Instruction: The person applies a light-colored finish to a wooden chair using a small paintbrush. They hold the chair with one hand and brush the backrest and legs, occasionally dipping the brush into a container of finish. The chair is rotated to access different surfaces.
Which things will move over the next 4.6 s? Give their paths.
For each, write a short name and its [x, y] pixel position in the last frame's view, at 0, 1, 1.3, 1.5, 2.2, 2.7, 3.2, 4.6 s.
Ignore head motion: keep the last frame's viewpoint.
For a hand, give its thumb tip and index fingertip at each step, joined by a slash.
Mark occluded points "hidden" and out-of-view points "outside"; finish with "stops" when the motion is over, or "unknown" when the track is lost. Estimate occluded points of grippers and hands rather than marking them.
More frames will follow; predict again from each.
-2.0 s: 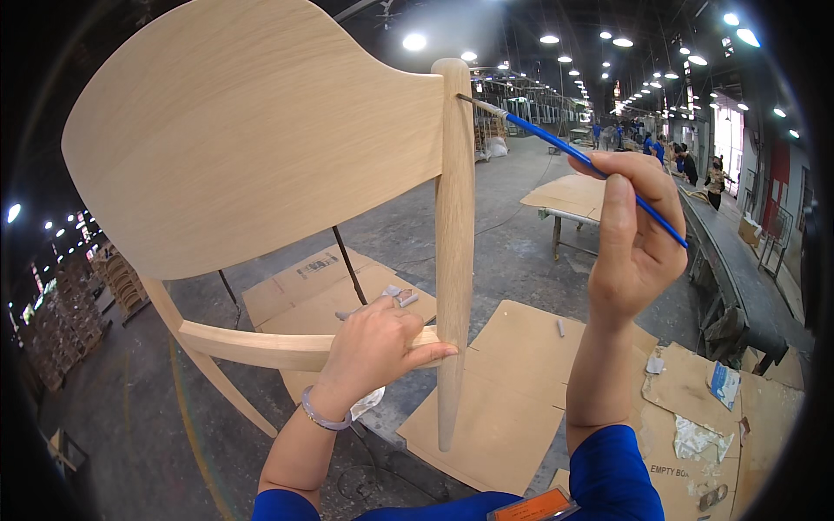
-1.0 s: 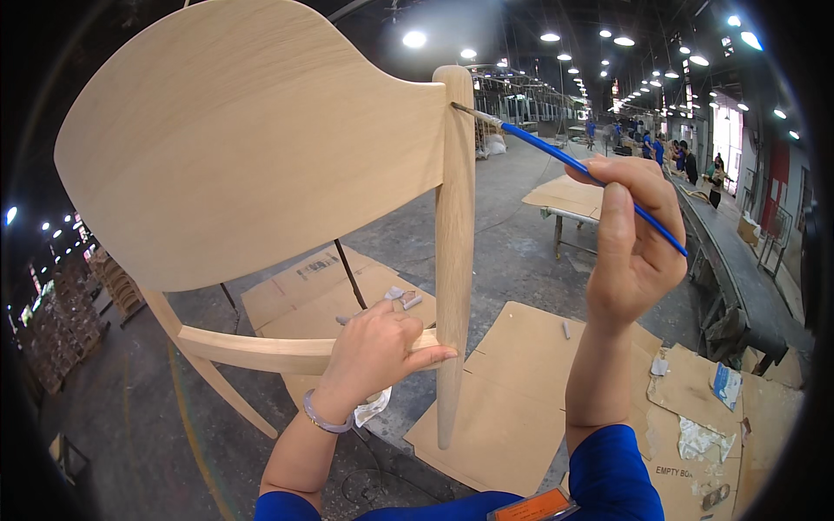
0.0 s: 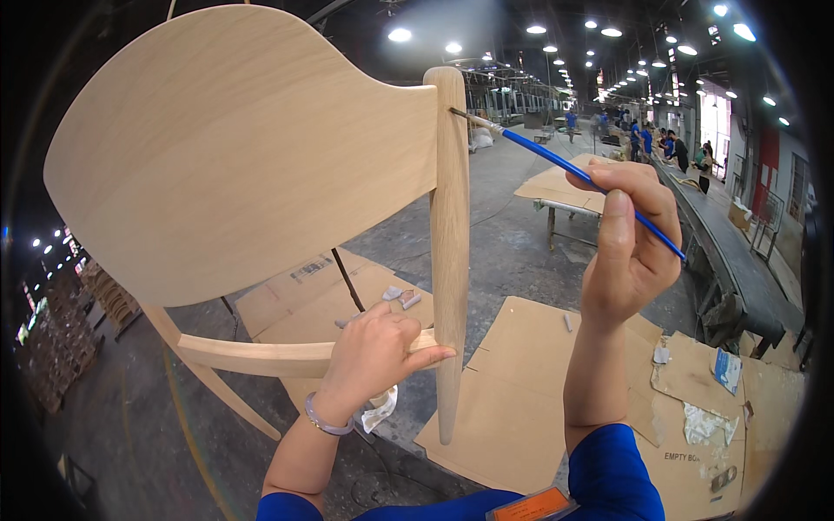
light wooden chair back frame: [258, 198] [246, 199] [244, 199] [242, 199] [235, 198] [230, 198] [226, 198] [206, 201]
small blue-handled paintbrush: [569, 168] [528, 162] [517, 165] [506, 162] [481, 158] [462, 154] [438, 157] [386, 324]
left hand: [449, 358]/[397, 354] [426, 353]/[379, 347] [422, 352]/[376, 347] [419, 350]/[373, 344] [404, 345]/[360, 340] [395, 340]/[354, 337] [384, 337]/[348, 332] [333, 299]/[301, 303]
right hand: [604, 191]/[596, 167] [563, 188]/[553, 165] [550, 186]/[542, 164] [540, 183]/[530, 161] [515, 175]/[503, 157] [497, 168]/[483, 153] [467, 168]/[452, 154] [395, 340]/[394, 323]

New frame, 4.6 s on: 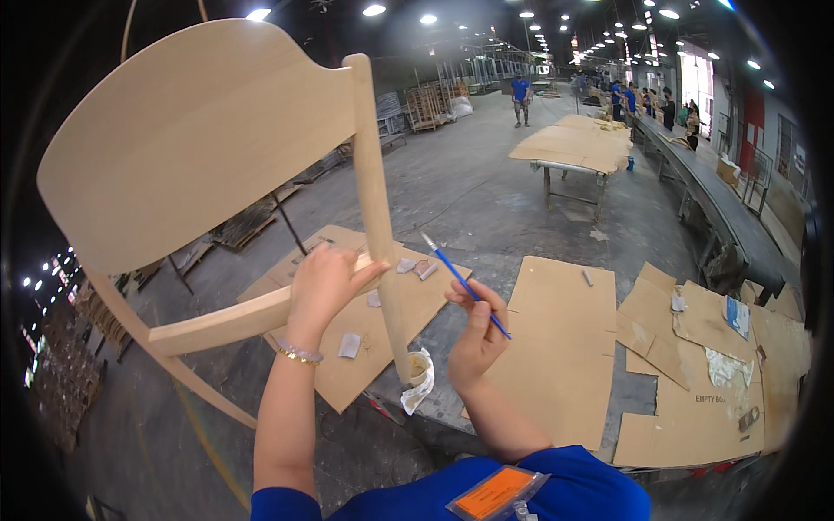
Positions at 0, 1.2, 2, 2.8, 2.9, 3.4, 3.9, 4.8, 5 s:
light wooden chair back frame: [212, 169] [195, 189] [183, 201] [181, 203] [180, 203] [179, 207] [176, 196] [205, 174] [184, 178]
small blue-handled paintbrush: [465, 285] [402, 118] [372, 121] [360, 124] [357, 125] [356, 139] [394, 268] [258, 209] [144, 227]
left hand: [384, 268]/[343, 279] [360, 257]/[322, 272] [344, 266]/[308, 280] [334, 263]/[302, 275] [333, 262]/[302, 273] [324, 264]/[294, 276] [305, 222]/[283, 228] [165, 294]/[161, 295] [155, 307]/[154, 310]
right hand: [480, 302]/[474, 282] [419, 123]/[413, 114] [383, 123]/[378, 114] [365, 126]/[363, 117] [364, 127]/[361, 118] [365, 145]/[362, 137] [402, 266]/[397, 267] [273, 208]/[259, 205] [160, 228]/[143, 229]

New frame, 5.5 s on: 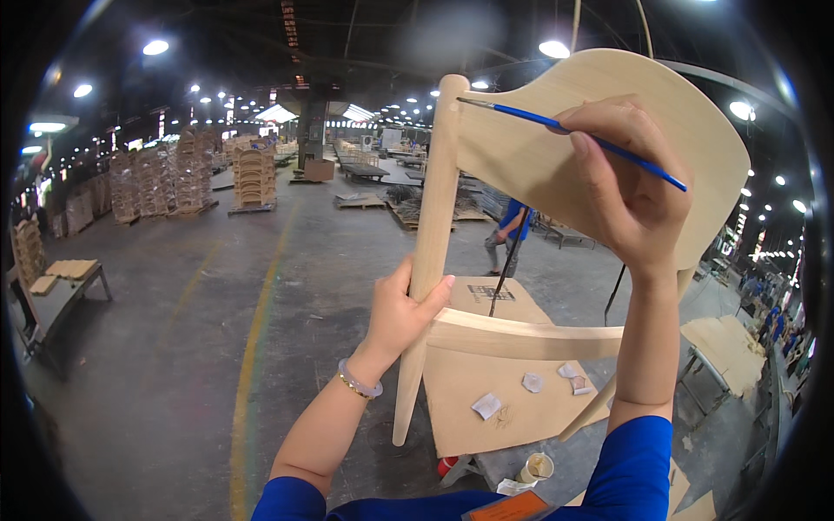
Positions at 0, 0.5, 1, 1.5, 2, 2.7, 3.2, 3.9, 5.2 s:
light wooden chair back frame: [573, 182] [565, 184] [542, 181] [523, 168] [521, 165] [518, 165] [510, 162] [499, 160] [481, 155]
small blue-handled paintbrush: [576, 132] [555, 155] [515, 149] [483, 135] [479, 134] [477, 137] [470, 134] [459, 132] [442, 129]
left hand: [452, 281]/[438, 268] [469, 269]/[457, 251] [453, 254]/[444, 239] [433, 247]/[427, 236] [433, 246]/[428, 236] [433, 250]/[427, 237] [426, 251]/[419, 235] [415, 250]/[406, 240] [399, 247]/[393, 236]
right hand: [578, 137]/[575, 126] [559, 158]/[557, 150] [523, 153]/[515, 146] [492, 140]/[483, 133] [489, 140]/[478, 133] [488, 142]/[476, 135] [480, 138]/[469, 132] [471, 137]/[457, 130] [455, 132]/[441, 125]

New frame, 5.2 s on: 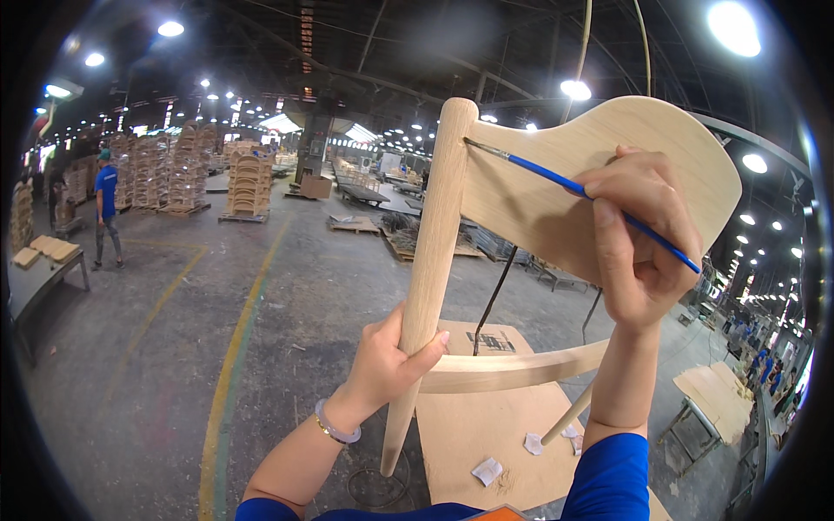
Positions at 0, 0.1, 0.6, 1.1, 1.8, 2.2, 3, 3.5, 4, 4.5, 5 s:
light wooden chair back frame: [571, 221] [568, 218] [559, 214] [548, 209] [530, 217] [525, 202] [511, 193] [505, 189] [491, 182] [465, 174] [457, 174]
small blue-handled paintbrush: [588, 193] [585, 190] [571, 184] [551, 178] [523, 190] [518, 169] [511, 156] [513, 148] [492, 138] [442, 127] [441, 128]
left hand: [445, 338]/[432, 316] [443, 336]/[430, 315] [434, 332]/[422, 314] [425, 329]/[413, 312] [409, 338]/[397, 316] [403, 325]/[389, 299] [391, 324]/[375, 300] [385, 320]/[365, 317] [371, 319]/[353, 296] [350, 313]/[334, 293] [344, 311]/[328, 293]
right hand: [601, 202]/[596, 189] [597, 199]/[592, 186] [583, 193]/[578, 181] [564, 185]/[557, 172] [539, 198]/[529, 187] [536, 176]/[525, 163] [527, 163]/[518, 149] [528, 157]/[520, 144] [505, 147]/[497, 133] [464, 136]/[450, 121] [458, 136]/[446, 122]

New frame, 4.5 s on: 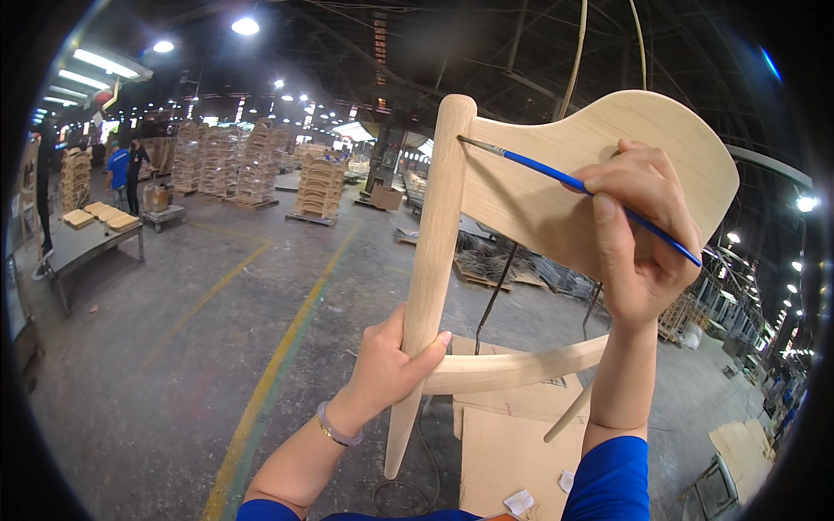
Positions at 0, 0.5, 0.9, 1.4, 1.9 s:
light wooden chair back frame: [571, 219] [563, 217] [557, 215] [547, 205] [489, 192]
small blue-handled paintbrush: [586, 188] [585, 188] [583, 189] [592, 284] [508, 455]
left hand: [447, 339]/[431, 317] [441, 336]/[425, 316] [441, 335]/[423, 310] [407, 325]/[389, 299] [328, 319]/[307, 303]
right hand: [602, 198]/[598, 185] [596, 197]/[594, 185] [596, 199]/[593, 186] [636, 299]/[626, 296] [520, 445]/[513, 449]

